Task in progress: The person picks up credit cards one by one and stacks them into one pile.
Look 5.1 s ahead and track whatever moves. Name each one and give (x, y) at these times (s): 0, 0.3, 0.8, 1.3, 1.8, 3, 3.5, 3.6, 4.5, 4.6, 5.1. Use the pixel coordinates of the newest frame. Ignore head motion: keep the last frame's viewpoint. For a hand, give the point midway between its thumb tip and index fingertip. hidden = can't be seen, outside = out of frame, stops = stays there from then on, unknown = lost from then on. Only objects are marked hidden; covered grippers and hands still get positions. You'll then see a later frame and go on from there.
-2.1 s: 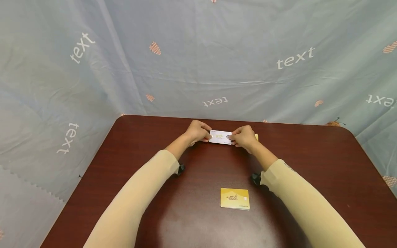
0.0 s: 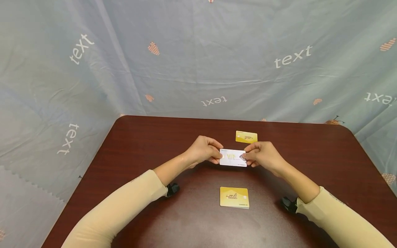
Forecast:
white VIP card: (233, 158) (234, 164) (234, 174) (235, 186) (235, 193) (235, 197) stops
left hand: (214, 153) (215, 160) (216, 170) (216, 180) (216, 188) (215, 191) (215, 192) (215, 192) (215, 190) (215, 188) (218, 165)
right hand: (234, 154) (235, 160) (235, 169) (236, 181) (235, 187) (236, 192) (235, 193) (235, 193) (236, 191) (237, 190) (246, 173)

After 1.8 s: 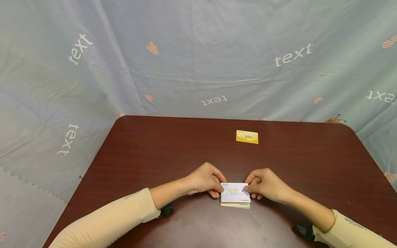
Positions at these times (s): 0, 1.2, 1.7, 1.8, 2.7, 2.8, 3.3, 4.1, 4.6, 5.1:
left hand: (216, 187) (216, 191) (216, 192) (216, 192) (215, 190) (215, 188) (219, 165) (223, 133) (228, 129) (229, 132)
right hand: (236, 187) (236, 192) (236, 192) (236, 192) (237, 191) (238, 190) (246, 172) (252, 142) (250, 133) (247, 134)

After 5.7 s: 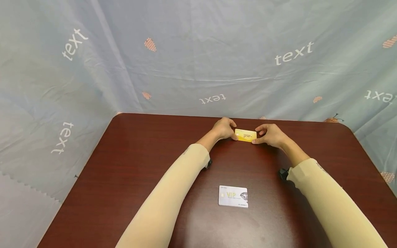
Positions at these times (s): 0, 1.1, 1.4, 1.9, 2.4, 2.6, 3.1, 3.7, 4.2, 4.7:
yellow card: (246, 136) (246, 135) (246, 135) (245, 137) (245, 140) (244, 141) (243, 146) (241, 152) (238, 161) (237, 172)
left hand: (229, 132) (229, 133) (230, 134) (228, 133) (227, 136) (226, 137) (224, 142) (222, 148) (218, 156) (218, 167)
right hand: (244, 135) (245, 136) (245, 136) (245, 134) (244, 136) (244, 138) (242, 142) (240, 149) (238, 157) (237, 168)

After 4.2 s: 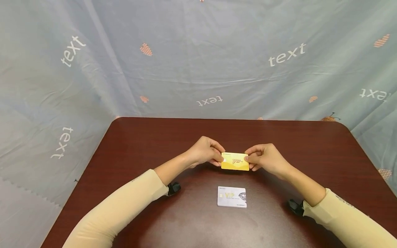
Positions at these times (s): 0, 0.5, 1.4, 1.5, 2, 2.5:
yellow card: (235, 161) (234, 172) (233, 189) (233, 191) (232, 195) (232, 197)
left hand: (216, 157) (215, 168) (213, 183) (213, 185) (212, 188) (212, 190)
right hand: (235, 157) (235, 168) (234, 185) (233, 185) (233, 190) (233, 191)

